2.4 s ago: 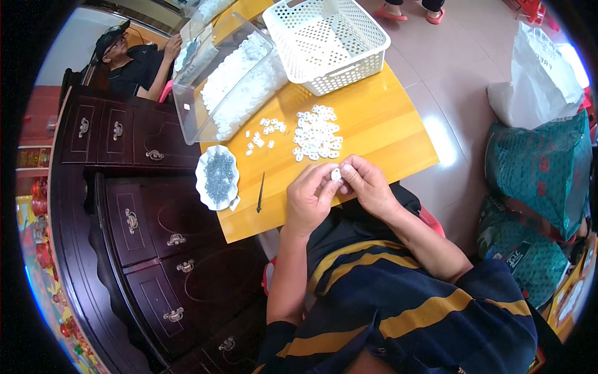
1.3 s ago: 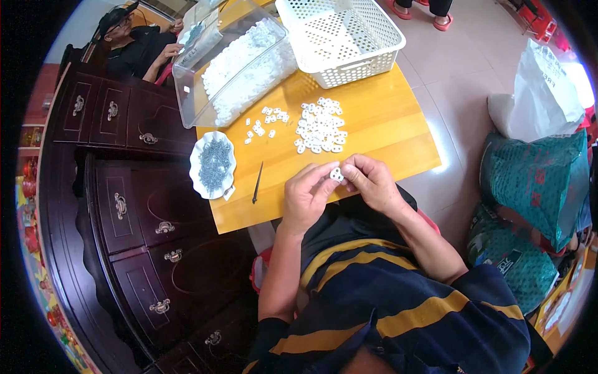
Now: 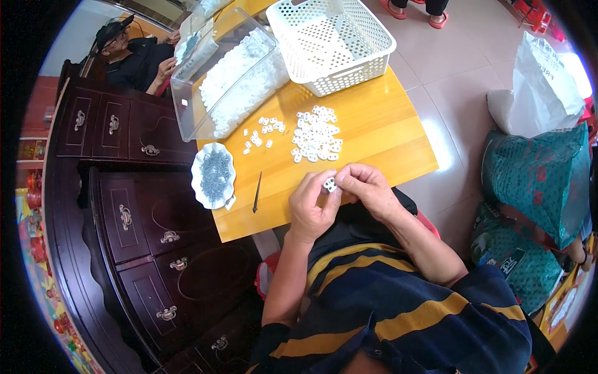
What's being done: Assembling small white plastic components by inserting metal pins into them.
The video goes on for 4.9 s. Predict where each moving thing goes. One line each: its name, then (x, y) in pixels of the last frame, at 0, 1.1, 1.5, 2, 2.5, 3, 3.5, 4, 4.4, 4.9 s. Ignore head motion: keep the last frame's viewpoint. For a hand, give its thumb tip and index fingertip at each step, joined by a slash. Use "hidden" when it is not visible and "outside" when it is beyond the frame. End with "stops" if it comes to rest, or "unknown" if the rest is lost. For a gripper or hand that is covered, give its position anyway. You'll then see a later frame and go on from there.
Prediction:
white oval plastic assembly: (330, 184) (330, 187) (330, 186) (363, 155) (387, 126) (375, 131) stops
left hand: (337, 186)/(333, 172) (336, 187)/(334, 173) (334, 189)/(334, 173) (301, 197)/(295, 193) (164, 362)/(200, 326) (194, 305)/(214, 284) (267, 173)/(267, 166) (290, 151)/(287, 132) (292, 147)/(291, 132) (296, 164)/(293, 161)
right hand: (339, 177)/(336, 186) (337, 180)/(336, 187) (338, 181)/(336, 186) (367, 152)/(366, 157) (388, 124)/(396, 124) (381, 122)/(385, 121) (343, 153)/(344, 148) (339, 157)/(340, 152) (340, 158)/(341, 154) (337, 153)/(343, 149)

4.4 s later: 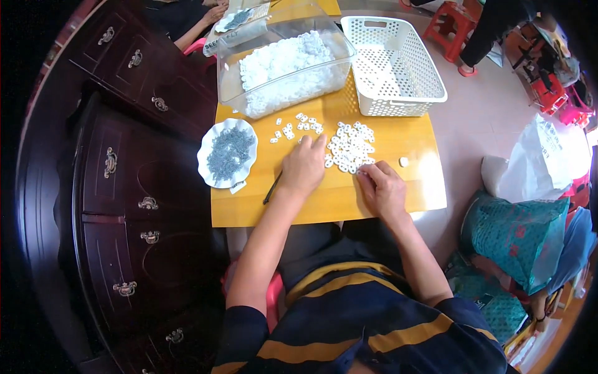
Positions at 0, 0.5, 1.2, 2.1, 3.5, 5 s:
left hand: (320, 152)/(322, 137) (321, 169)/(319, 165) (316, 204)/(314, 202) (316, 202)/(315, 195) (312, 199)/(312, 193) (321, 215)/(319, 215)
right hand: (364, 176)/(366, 173) (362, 170)/(368, 169) (328, 148)/(330, 145) (325, 152)/(326, 150) (324, 138)/(326, 133) (357, 192)/(356, 188)

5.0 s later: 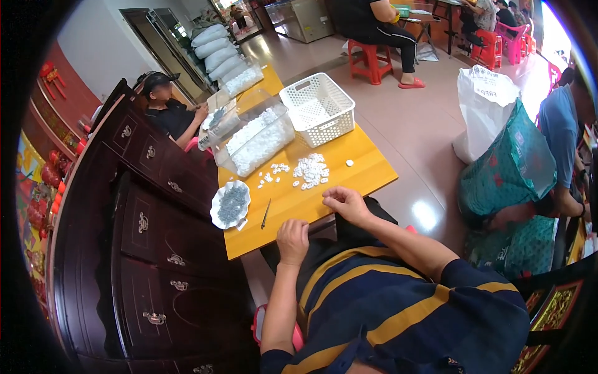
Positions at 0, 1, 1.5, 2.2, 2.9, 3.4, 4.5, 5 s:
white oval plastic shell: hidden (322, 213) (321, 215) (321, 215) (321, 215) (321, 214) (335, 188) (336, 186)
small white pin insert: hidden hidden (319, 217) (320, 216) (320, 215) (320, 214) (335, 188) (336, 186)
left hand: (306, 225)/(304, 225) (314, 216)/(310, 211) (315, 218)/(311, 212) (316, 217)/(311, 211) (316, 216)/(311, 210) (314, 216)/(308, 210) (316, 193)/(315, 184) (327, 186)/(324, 185)
right hand: (327, 199)/(326, 197) (323, 212)/(320, 210) (324, 213)/(322, 208) (323, 213)/(322, 208) (324, 213)/(322, 209) (323, 213)/(322, 207) (336, 187)/(334, 185) (338, 184)/(336, 182)

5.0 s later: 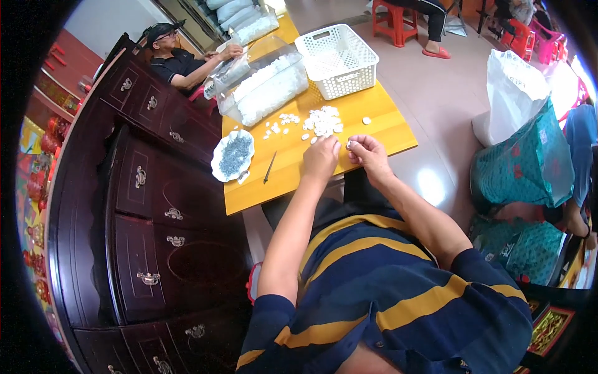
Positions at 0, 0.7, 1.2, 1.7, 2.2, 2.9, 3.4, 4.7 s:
white oval plastic shell: (349, 145) (341, 152) (329, 168) stops
small white pin insert: (349, 145) (341, 152) (329, 168) stops
left hand: (339, 143)/(336, 141) (319, 169)/(318, 162) (316, 172)/(316, 166) (315, 173)/(314, 163) (321, 176)/(316, 165) (315, 176)/(313, 167) (309, 171)/(311, 163) (317, 176)/(315, 166)
right hand: (351, 142)/(349, 140) (342, 153)/(340, 150) (331, 166)/(328, 164) (330, 166)/(327, 164) unknown

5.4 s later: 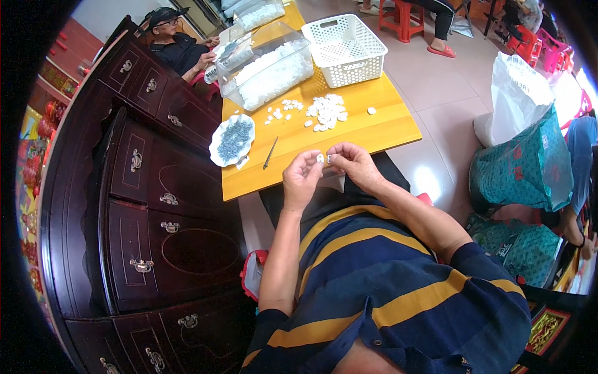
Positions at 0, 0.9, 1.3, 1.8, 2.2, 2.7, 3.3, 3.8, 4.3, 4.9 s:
left hand: (320, 163)/(318, 154) (322, 164)/(322, 156) (325, 166)/(326, 158) (329, 169)/(324, 156) (330, 168)/(325, 157) (327, 165)/(326, 155) (329, 161)/(329, 154) (331, 155)/(330, 147) stops

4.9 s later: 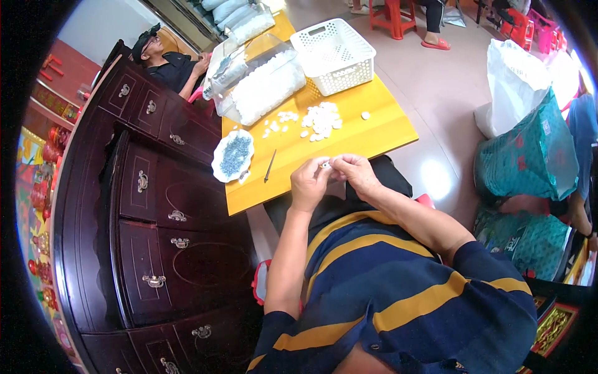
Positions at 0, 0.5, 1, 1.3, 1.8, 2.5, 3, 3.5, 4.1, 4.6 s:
white oval plastic shell: (327, 164) hidden hidden hidden hidden hidden hidden hidden (370, 120) (370, 120)
white oval plastic cover: (326, 164) hidden hidden hidden hidden hidden hidden hidden (370, 120) (370, 120)
white oval plastic shell: hidden hidden hidden hidden hidden hidden hidden hidden (345, 148) (338, 159)
left hand: (328, 166)/(325, 159) (300, 155)/(295, 144) (295, 140)/(289, 124) (296, 134)/(296, 120) (300, 136)/(299, 126) (300, 148)/(301, 139) (299, 150)/(302, 141) (304, 156)/(304, 151) (314, 183)/(309, 173) (314, 181)/(312, 180)
right hand: (331, 160)/(328, 166) (360, 136)/(366, 139) (374, 117)/(383, 118) (365, 114)/(374, 115) (345, 123)/(345, 120) (344, 118)/(345, 116) (341, 119)/(344, 118) (343, 117)/(347, 115) (343, 149)/(343, 145) (338, 160)/(336, 155)

